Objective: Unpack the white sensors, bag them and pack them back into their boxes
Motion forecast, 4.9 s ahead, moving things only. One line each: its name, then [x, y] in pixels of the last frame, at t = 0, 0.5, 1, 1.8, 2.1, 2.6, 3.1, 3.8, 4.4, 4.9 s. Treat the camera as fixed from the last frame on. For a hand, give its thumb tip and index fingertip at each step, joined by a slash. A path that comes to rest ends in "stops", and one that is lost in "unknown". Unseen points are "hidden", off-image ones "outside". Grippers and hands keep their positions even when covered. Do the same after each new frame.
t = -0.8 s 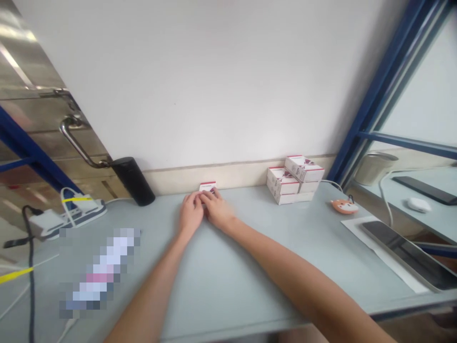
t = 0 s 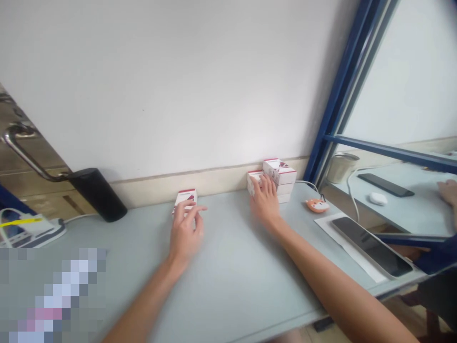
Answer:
white and red cardboard box: [257, 183] [257, 182] [240, 179] [219, 208] [223, 212] [221, 210] [227, 212] [225, 211] [225, 211] [217, 207]
left hand: [196, 213]/[206, 211] [204, 219]/[214, 221] [208, 214]/[207, 209] [213, 220]/[210, 202] [215, 220]/[214, 204] [215, 221]/[212, 203] [213, 224]/[226, 217] [218, 223]/[216, 206] [219, 224]/[217, 215] [217, 219]/[212, 215]
right hand: [257, 196]/[252, 178] [259, 194]/[255, 180] [243, 194]/[245, 177] [225, 212]/[223, 198] [236, 204]/[229, 200] [224, 215]/[221, 202] [244, 194]/[235, 197] [237, 196]/[241, 186] [245, 213]/[234, 191] [234, 199]/[230, 198]

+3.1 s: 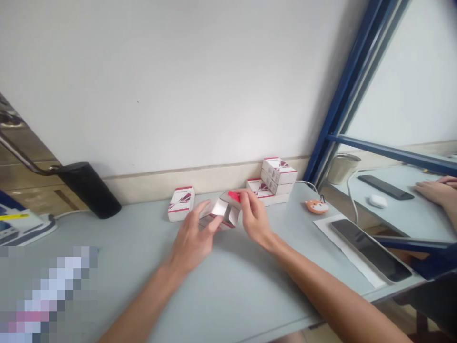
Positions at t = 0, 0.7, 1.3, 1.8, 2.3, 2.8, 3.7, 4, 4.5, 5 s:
white and red cardboard box: [224, 212] [222, 211] [223, 211] [215, 206] [218, 218] [230, 209] [219, 209] [218, 211] stops
white motion sensor: hidden hidden hidden hidden hidden hidden [256, 192] [254, 197] [242, 224] [240, 220]
clear plastic bag: hidden hidden hidden hidden hidden hidden [257, 190] [255, 195] [242, 222] [240, 218]
left hand: [209, 223]/[223, 217] [215, 222]/[213, 205] [216, 224]/[213, 214] [213, 218]/[208, 214] [215, 225]/[225, 220] [219, 221]/[218, 204] [216, 217]/[197, 191] [214, 216]/[197, 191] [214, 212]/[190, 189] [218, 215]/[208, 200]
right hand: [242, 194]/[232, 196] [235, 195]/[239, 184] [242, 212]/[232, 190] [232, 198]/[227, 196] [227, 207]/[226, 205] [240, 191]/[239, 193] [277, 173]/[271, 181] [271, 178]/[268, 184] [241, 192]/[242, 199] [244, 194]/[243, 200]

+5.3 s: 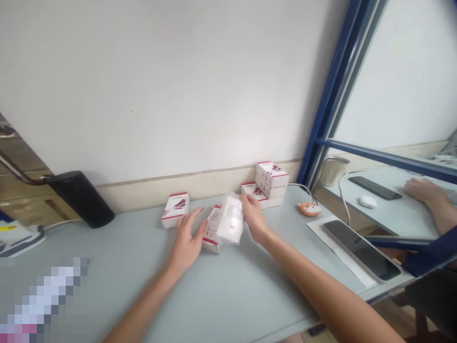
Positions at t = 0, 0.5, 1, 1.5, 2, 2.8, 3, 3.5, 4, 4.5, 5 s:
white motion sensor: [231, 220] [216, 212] [215, 230] [195, 221] [193, 219] [208, 231] [211, 233] [205, 237] [199, 234] [203, 241] [191, 237]
clear plastic bag: [231, 217] [219, 205] [224, 205] [225, 189] [217, 203] [210, 199] stops
left hand: [207, 221]/[204, 211] [208, 217]/[214, 211] [206, 218]/[221, 220] [194, 213]/[199, 206] [190, 210]/[194, 202] [200, 225]/[204, 208] [200, 226]/[206, 210] [198, 224]/[218, 231] [193, 219]/[209, 221] [198, 229]/[218, 231] [190, 225]/[206, 230]
right hand: [240, 198]/[238, 203] [232, 194]/[232, 192] [237, 188]/[237, 199] [233, 196]/[237, 188] [229, 207]/[228, 210] [224, 202]/[215, 208] [232, 192]/[225, 199] [271, 167]/[262, 171] [268, 169]/[260, 177] [265, 174]/[262, 186] [263, 177]/[258, 187]

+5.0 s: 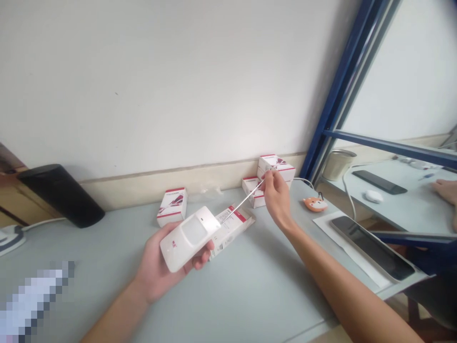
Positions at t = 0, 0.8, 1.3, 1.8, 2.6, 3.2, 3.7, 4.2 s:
white motion sensor: [190, 238] [197, 242] [191, 235] [201, 248] [207, 249] [213, 256] [211, 255] [209, 253]
left hand: [189, 225]/[207, 230] [194, 227]/[215, 233] [187, 223]/[199, 219] [198, 231]/[221, 237] [203, 233]/[219, 229] stops

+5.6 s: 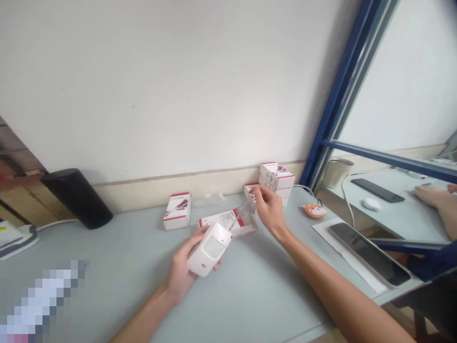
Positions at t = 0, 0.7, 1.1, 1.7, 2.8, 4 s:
white motion sensor: [210, 250] [208, 249] [206, 248] [214, 240] [216, 243] [193, 227]
left hand: [206, 234]/[217, 232] [205, 234]/[215, 231] [203, 236]/[213, 228] [208, 228]/[225, 231] [207, 234]/[224, 236] [184, 224]/[200, 220]
right hand: [256, 188]/[250, 197] [254, 192]/[248, 200] [239, 205]/[235, 217] [237, 202]/[234, 212] [285, 167]/[276, 176] [230, 195]/[226, 201]

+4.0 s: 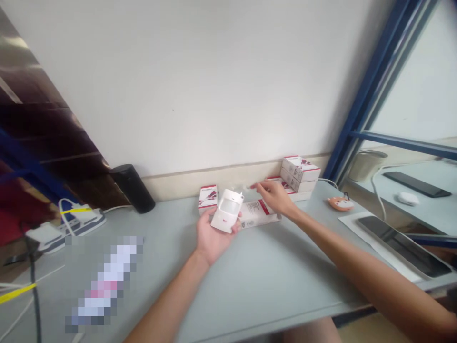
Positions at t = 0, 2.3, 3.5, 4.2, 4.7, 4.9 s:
white motion sensor: [227, 211] [237, 213] [251, 216] [251, 217] [247, 220] [246, 219]
clear plastic bag: [243, 191] hidden [248, 205] [249, 214] [246, 218] [244, 217]
left hand: [220, 208]/[233, 205] [228, 206]/[233, 198] [248, 222]/[243, 211] [252, 231]/[247, 221] [255, 229]/[248, 222] [253, 225]/[243, 219]

